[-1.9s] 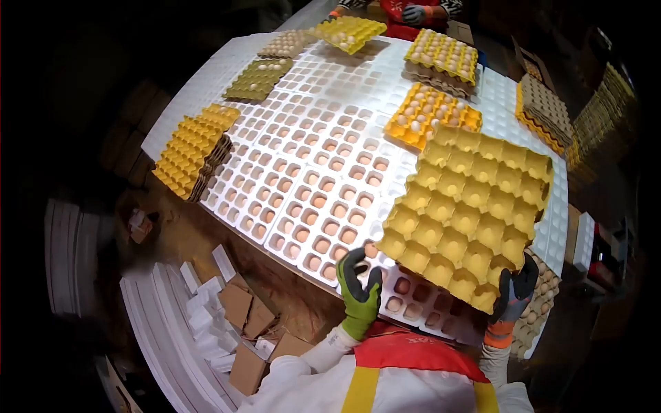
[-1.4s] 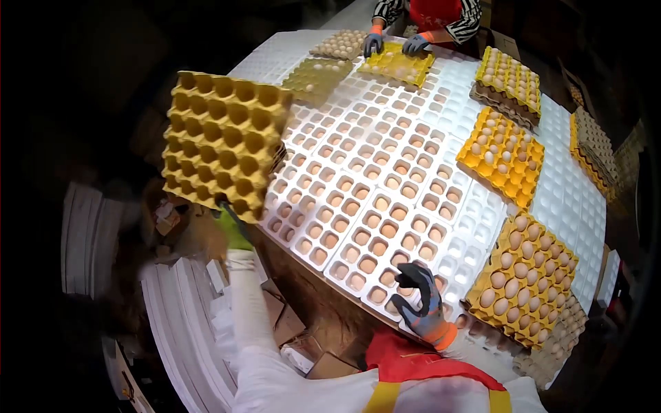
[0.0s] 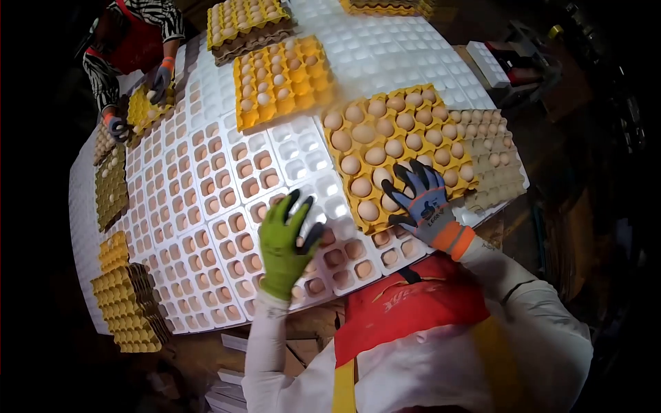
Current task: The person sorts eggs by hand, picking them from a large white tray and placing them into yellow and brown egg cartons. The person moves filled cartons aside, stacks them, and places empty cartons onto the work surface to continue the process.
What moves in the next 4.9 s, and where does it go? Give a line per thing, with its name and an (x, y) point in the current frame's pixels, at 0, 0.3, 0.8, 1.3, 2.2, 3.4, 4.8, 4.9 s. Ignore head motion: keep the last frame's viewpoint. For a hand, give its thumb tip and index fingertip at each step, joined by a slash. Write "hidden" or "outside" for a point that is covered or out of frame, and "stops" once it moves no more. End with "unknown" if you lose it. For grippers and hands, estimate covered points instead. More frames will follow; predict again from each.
handful of brown eggs: hidden hidden (376, 193) (334, 195) (322, 235) hidden hidden hidden
handful of brown eggs: hidden hidden hidden (429, 150) (310, 198) hidden hidden hidden
handful of brown eggs: hidden hidden hidden hidden hidden (410, 181) (396, 107) (389, 102)
left hand: (286, 236)/(274, 209) (374, 226)/(379, 203) (374, 200)/(375, 182) (337, 185)/(331, 163) (330, 231)/(322, 220) (390, 174)/(394, 152) (363, 128)/(356, 118) (364, 131)/(354, 120)
right hand: (394, 219)/(388, 194) (403, 209)/(400, 195) (386, 182)/(381, 171) (421, 144)/(400, 135) (328, 206)/(313, 198) (422, 204)/(417, 182) (393, 121)/(388, 104) (385, 114)/(381, 98)

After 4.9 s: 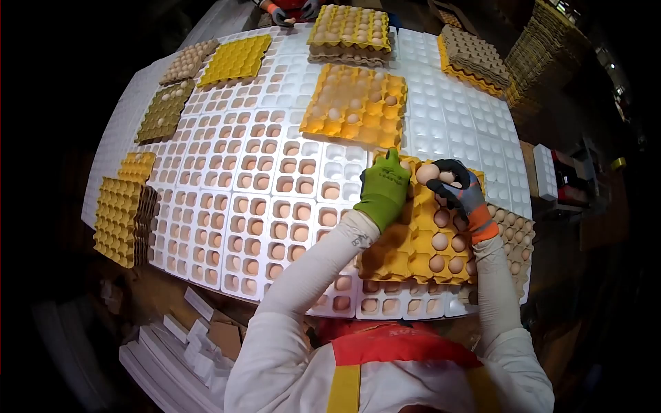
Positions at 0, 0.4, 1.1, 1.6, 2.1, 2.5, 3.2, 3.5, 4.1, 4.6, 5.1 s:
orange tray partly filled with pale eggs: (355, 104) (355, 104) (355, 104) (355, 104) (355, 104) (355, 104) (356, 107) (365, 96) (490, 127) (489, 133) (489, 133)
handful of brown eggs: (437, 176) (350, 160) hidden hidden hidden hidden hidden hidden hidden hidden hidden
left hand: (404, 190)/(400, 175) (329, 169)/(329, 162) (335, 147)/(334, 140) (282, 198)/(280, 188) (401, 223)/(409, 209) (444, 273)/(447, 258) (306, 122)/(291, 120) (303, 122)/(312, 115) (473, 141)/(457, 136) (380, 198)/(382, 184) (437, 278)/(446, 263)
right hand: (428, 185)/(431, 169) (351, 163)/(353, 156) (335, 131)/(339, 127) (296, 144)/(292, 136) (482, 254)/(487, 240) (461, 277)/(463, 257) (381, 123)/(396, 119) (394, 109)/(399, 107) (511, 152)/(514, 143) (496, 212)/(497, 195) (472, 241)/(474, 217)

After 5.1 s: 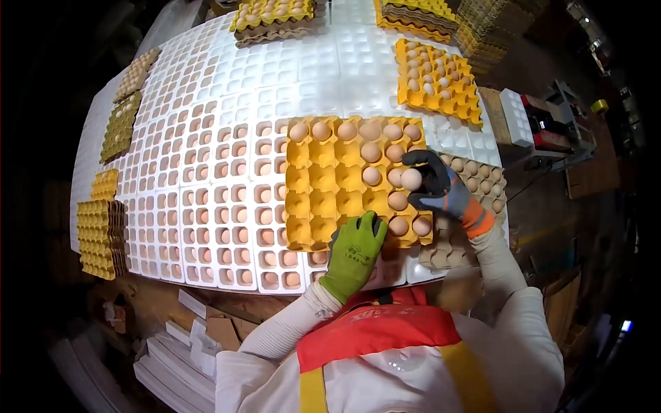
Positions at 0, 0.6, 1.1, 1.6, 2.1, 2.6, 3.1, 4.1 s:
handful of brown eggs: (412, 179) (375, 126) (350, 110) (300, 88) (241, 97) (258, 93) hidden hidden
handful of brown eggs: hidden hidden (284, 122) (255, 96) hidden hidden hidden hidden
handful of brown eggs: hidden hidden hidden hidden hidden hidden (415, 188) (458, 188)
left hand: (373, 244)/(380, 226) (301, 131)/(300, 126) (289, 119)/(297, 105) (260, 99)/(253, 94) (228, 115)/(229, 107) (256, 109)/(253, 98) (300, 147)/(304, 128) (408, 215)/(410, 200)
right hand: (402, 196)/(400, 169) (370, 138)/(366, 115) (348, 116)/(351, 109) (291, 95)/(298, 88) (234, 104)/(239, 96) (254, 83)/(250, 82) (409, 188)/(409, 172) (459, 183)/(453, 165)

